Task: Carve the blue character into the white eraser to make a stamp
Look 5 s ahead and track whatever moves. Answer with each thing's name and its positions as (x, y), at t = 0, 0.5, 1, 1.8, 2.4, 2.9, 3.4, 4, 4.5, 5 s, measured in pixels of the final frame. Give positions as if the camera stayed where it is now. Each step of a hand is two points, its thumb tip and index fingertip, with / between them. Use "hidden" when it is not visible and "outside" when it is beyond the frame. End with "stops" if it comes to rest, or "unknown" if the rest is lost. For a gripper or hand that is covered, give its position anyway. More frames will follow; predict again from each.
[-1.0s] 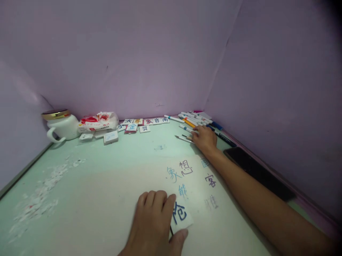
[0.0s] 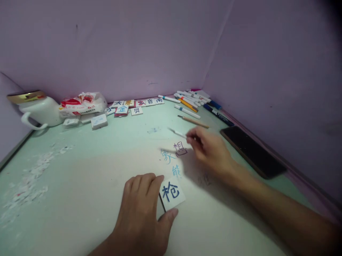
craft knife with silver blade: (191, 139) (193, 173) (195, 181) (192, 181) (191, 180) (192, 180) (195, 175) (193, 182) stops
left hand: (167, 204)/(166, 180) (162, 201)/(165, 181) (162, 200)/(163, 181) (163, 199)/(164, 181) (160, 199)/(166, 179) (160, 199)/(166, 180) (156, 199)/(167, 177) (165, 200)/(169, 176) stops
right hand: (191, 138)/(187, 139) (196, 175)/(191, 177) (191, 178)/(186, 180) (188, 179)/(191, 185) (187, 177)/(186, 182) (189, 179)/(188, 183) (191, 175)/(189, 178) (192, 181)/(188, 182) stops

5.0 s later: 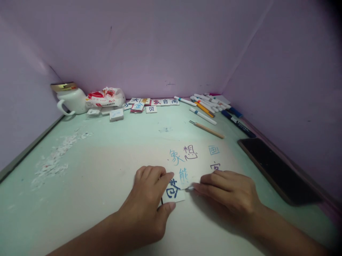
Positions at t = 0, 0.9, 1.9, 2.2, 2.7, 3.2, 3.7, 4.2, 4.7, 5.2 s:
craft knife with silver blade: (198, 188) (203, 192) (201, 190) (200, 188) (200, 189) (200, 192) (200, 190) (203, 188) (206, 182) (203, 182)
left hand: (167, 201)/(176, 178) (167, 201)/(174, 177) (169, 204)/(173, 178) (169, 204)/(174, 178) (171, 204)/(172, 179) (173, 203)/(172, 180) (171, 203)/(173, 179) (170, 203)/(176, 177) (169, 200)/(172, 175) (170, 197)/(172, 177)
right hand: (202, 187)/(194, 188) (200, 191)/(197, 195) (197, 186)/(194, 191) (197, 187)/(196, 193) (197, 187)/(195, 193) (197, 191)/(195, 196) (197, 189)/(194, 194) (201, 185)/(199, 191) (201, 178)/(198, 182) (198, 178)/(194, 181)

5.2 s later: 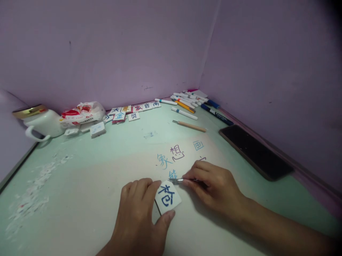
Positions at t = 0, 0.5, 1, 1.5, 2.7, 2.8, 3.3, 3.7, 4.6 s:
craft knife with silver blade: (191, 181) (189, 181) (190, 185) (188, 183) (193, 190) (194, 192) (193, 186) (194, 188) (195, 174)
left hand: (163, 205)/(162, 184) (163, 205)/(162, 185) (164, 205)/(162, 186) (164, 206)/(163, 185) (164, 206)/(163, 186) (163, 206)/(163, 185) (163, 205)/(163, 185) (163, 206)/(163, 185) (164, 210)/(153, 177)
right hand: (186, 178)/(184, 182) (184, 180)/(183, 183) (187, 183)/(187, 187) (183, 181)/(183, 185) (191, 188)/(192, 194) (191, 190)/(192, 196) (190, 184)/(188, 188) (191, 186)/(190, 191) (192, 172)/(190, 176)

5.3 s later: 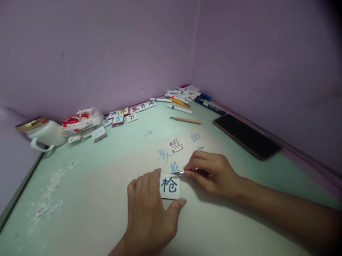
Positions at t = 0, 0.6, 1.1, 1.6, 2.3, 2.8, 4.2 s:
white square eraser with blue character: (170, 186) (170, 186) (169, 186) (167, 186) (166, 185) (160, 184) (159, 186)
craft knife with silver blade: (191, 170) (190, 172) (193, 164) (191, 172) (182, 163) (184, 169) (183, 173)
left hand: (172, 196)/(163, 174) (169, 193)/(165, 175) (164, 196)/(164, 175) (166, 194)/(164, 175) (170, 192)/(163, 171) (159, 191)/(155, 172) (160, 189)/(159, 173)
right hand: (188, 171)/(185, 173) (188, 171)/(186, 175) (191, 163)/(188, 165) (187, 172)/(186, 175) (179, 164)/(178, 167) (179, 170)/(178, 171) (179, 174)/(180, 176)

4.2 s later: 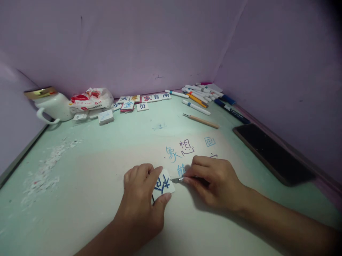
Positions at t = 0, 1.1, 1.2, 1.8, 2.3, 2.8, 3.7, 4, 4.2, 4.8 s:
craft knife with silver blade: (191, 178) (193, 180) (193, 182) (194, 182) (194, 185) (194, 185) (199, 177) (196, 188) (194, 187) (193, 186)
left hand: (162, 189)/(163, 171) (163, 190)/(164, 172) (163, 190)/(164, 172) (165, 190)/(162, 172) (165, 189)/(163, 171) (166, 190)/(163, 172) (167, 195)/(166, 169) stops
right hand: (186, 178)/(186, 180) (189, 181)/(188, 183) (189, 182)/(189, 185) (190, 180)/(190, 185) (191, 184)/(192, 191) (201, 184)/(197, 197) (198, 177)/(193, 178) (195, 185)/(192, 190) (194, 185)/(190, 189) (195, 185)/(189, 190)

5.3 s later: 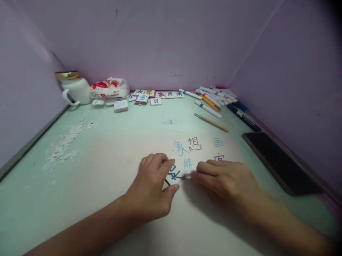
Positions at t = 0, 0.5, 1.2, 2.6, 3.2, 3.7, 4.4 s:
craft knife with silver blade: (198, 176) (199, 179) (203, 180) (203, 181) (206, 169) (205, 176) (214, 148)
right hand: (202, 174)/(195, 183) (193, 177)/(193, 182) (200, 178)/(195, 180) (198, 180)/(196, 183) (203, 168)/(199, 169) (203, 175)/(198, 175) (209, 146)/(206, 148)

